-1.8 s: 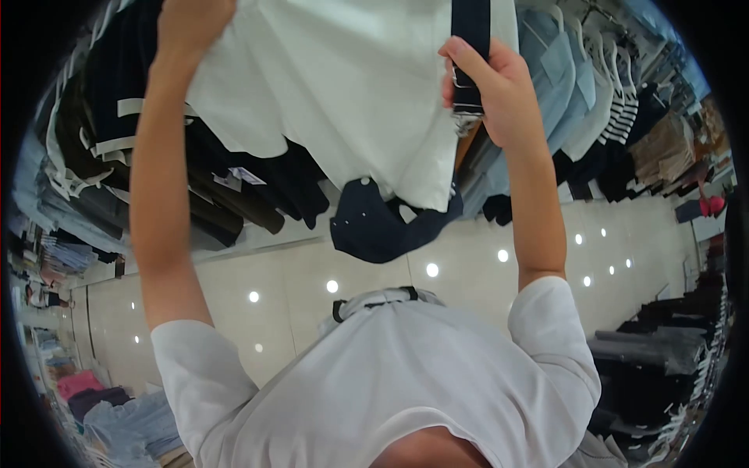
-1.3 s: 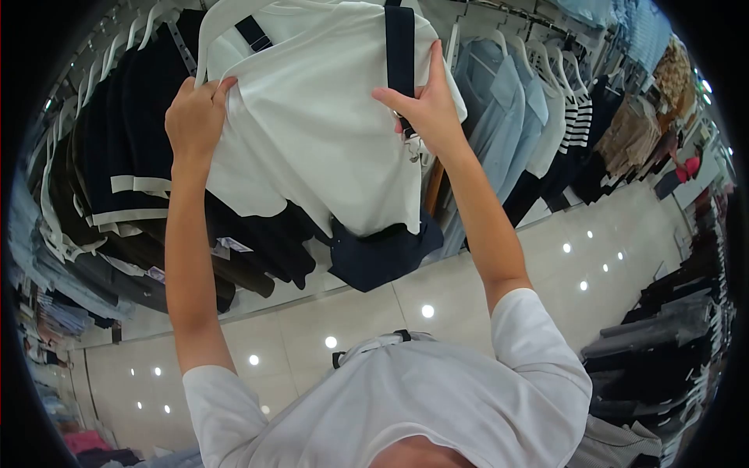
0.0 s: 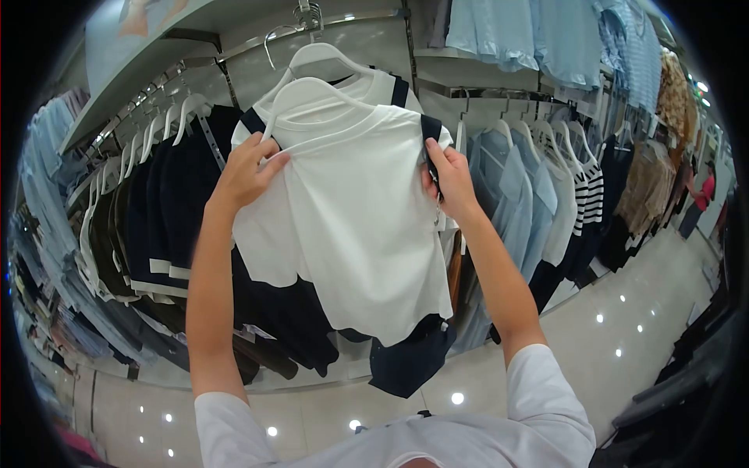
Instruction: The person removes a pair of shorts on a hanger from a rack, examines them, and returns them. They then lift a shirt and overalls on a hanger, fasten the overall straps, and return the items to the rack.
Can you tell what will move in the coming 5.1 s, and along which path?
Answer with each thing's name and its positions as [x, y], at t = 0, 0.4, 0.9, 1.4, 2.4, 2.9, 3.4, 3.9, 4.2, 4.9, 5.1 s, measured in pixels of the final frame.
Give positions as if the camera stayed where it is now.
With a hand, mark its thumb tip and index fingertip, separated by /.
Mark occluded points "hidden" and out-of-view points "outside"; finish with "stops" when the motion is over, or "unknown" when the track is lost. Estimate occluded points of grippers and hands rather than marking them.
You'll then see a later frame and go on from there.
white T-shirt: [351, 211] [366, 225] [473, 298] [459, 321] [371, 218] [344, 165] [331, 179] [329, 193] [341, 200] [322, 245] [322, 245]
navy overall shorts: [407, 357] [426, 323] [364, 346] [348, 389] [359, 350] [331, 320] [325, 309] [314, 315] [317, 320] [324, 309] [338, 317]
white plastic hanger: [310, 89] [333, 103] [434, 119] [483, 123] [351, 64] [330, 31] [325, 67] hidden hidden hidden hidden
left hand: [283, 160]/[276, 155] [300, 189]/[299, 136] [370, 156]/[359, 123] [348, 170]/[343, 169] [262, 139]/[267, 156] [238, 95]/[253, 103] [232, 118]/[243, 125] [241, 120]/[251, 134] [245, 120]/[255, 129] [252, 243]/[240, 231] [292, 290]/[279, 273]
right hand: [432, 140]/[428, 163] [430, 124]/[430, 149] [393, 152]/[395, 172] [366, 172]/[358, 191] [437, 105]/[440, 105] [407, 64]/[416, 67] [386, 79]/[396, 77] [299, 258]/[314, 250] [316, 282]/[322, 282] [329, 235]/[322, 231] [335, 226]/[324, 224]

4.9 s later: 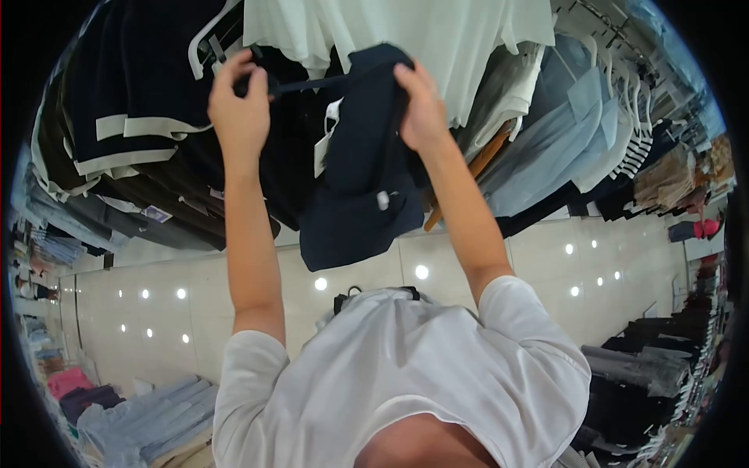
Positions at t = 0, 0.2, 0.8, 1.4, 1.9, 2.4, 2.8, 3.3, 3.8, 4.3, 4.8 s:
navy overall shorts: [360, 170] [373, 182] [396, 179] [416, 203] [406, 194] [390, 195] [395, 209] [431, 219] [402, 215] [432, 229] [428, 202]
left hand: [261, 69]/[242, 53] [311, 138]/[292, 113] [339, 149]/[328, 123] [339, 184]/[347, 144] [338, 134]/[329, 133] [352, 112]/[327, 94] [295, 192]/[282, 194] [218, 207]/[268, 175] [347, 213]/[330, 179] [376, 243]/[372, 223] [446, 171]/[433, 146]
right hand: [391, 69]/[379, 61] [396, 60]/[379, 54] [437, 63]/[418, 49] [444, 66]/[431, 50] [470, 95]/[461, 90] [459, 98]/[456, 83] [475, 65]/[473, 47] [513, 108]/[525, 111] [466, 97]/[471, 122] [508, 110]/[508, 131] [452, 72]/[449, 74]

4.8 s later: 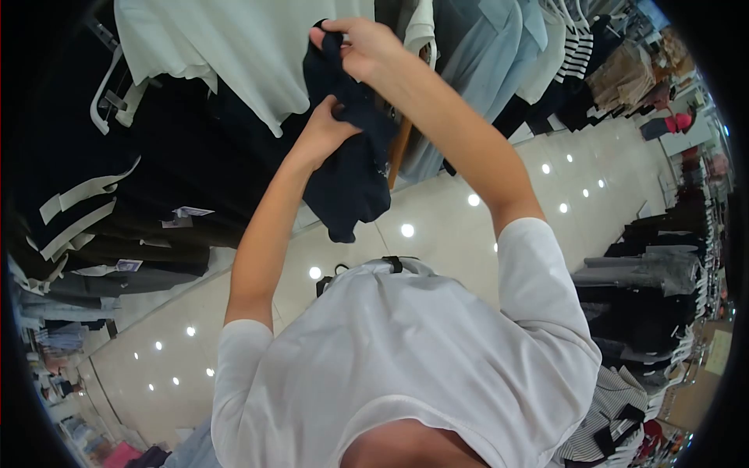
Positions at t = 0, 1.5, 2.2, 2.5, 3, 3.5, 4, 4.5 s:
navy overall shorts: [349, 158] [356, 172] [356, 184] [356, 187] [360, 181] [355, 185] [342, 189] [328, 185]
left hand: [358, 121]/[342, 102] [342, 91]/[331, 75] [330, 101]/[330, 84] [329, 106]/[330, 93] [329, 114]/[334, 95] [339, 126]/[347, 111] [234, 102]/[230, 135] [173, 98]/[173, 138]
right hand: [323, 23]/[324, 26] [364, 43]/[363, 43] [347, 84]/[345, 75] [345, 83]/[340, 81] [339, 86]/[336, 83] [366, 48]/[319, 49] outside [400, 27]/[367, 21]

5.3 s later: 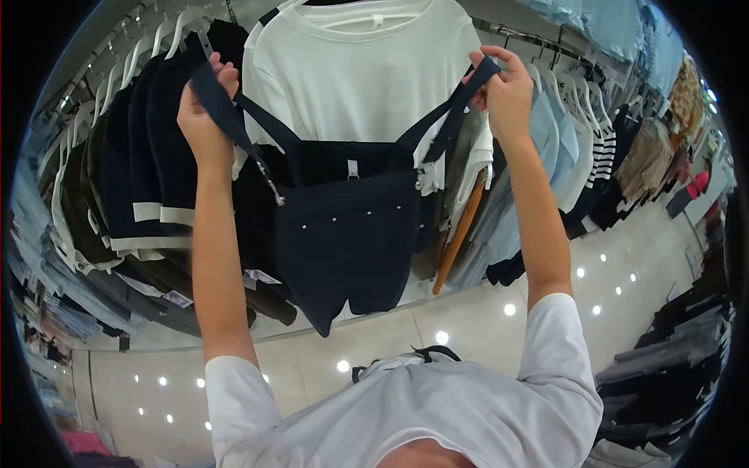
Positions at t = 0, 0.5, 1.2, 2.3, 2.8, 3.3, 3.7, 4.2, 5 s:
white T-shirt: [357, 88] [357, 88] [357, 88] [357, 88] [357, 88] [357, 88] [393, 146] [393, 169] [367, 125]
navy overall shorts: [349, 234] [380, 197] [371, 170] [384, 181] [410, 234] [399, 256] [394, 267] [396, 288] [360, 264]
left hand: [231, 72]/[218, 59] [266, 51]/[254, 57] [239, 33]/[243, 38] [239, 81]/[240, 82] [289, 165]/[274, 160] [338, 180]/[327, 175] [355, 212]/[329, 187] [378, 218]/[371, 221] [333, 181]/[308, 182]
right hand: [478, 67]/[476, 55] [472, 23]/[463, 21] [456, 4]/[453, 0] [461, 13]/outside [480, 120]/[466, 127] [422, 166]/[420, 174] [432, 179]/[413, 187] [426, 207]/[407, 180] [349, 183]/[336, 169]

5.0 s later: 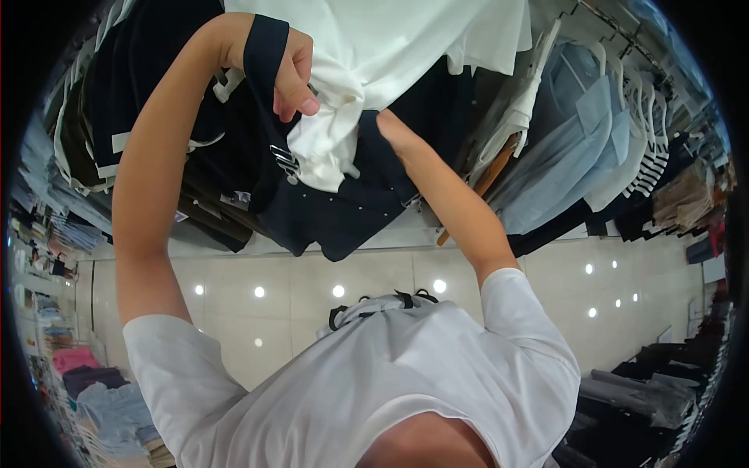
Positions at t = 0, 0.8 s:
white T-shirt: [374, 53] [406, 30]
navy overall shorts: [339, 211] [361, 185]
left hand: [309, 114]/[284, 112] [295, 39]/[279, 67]
right hand: [349, 116]/[340, 98] [506, 62]/[516, 47]

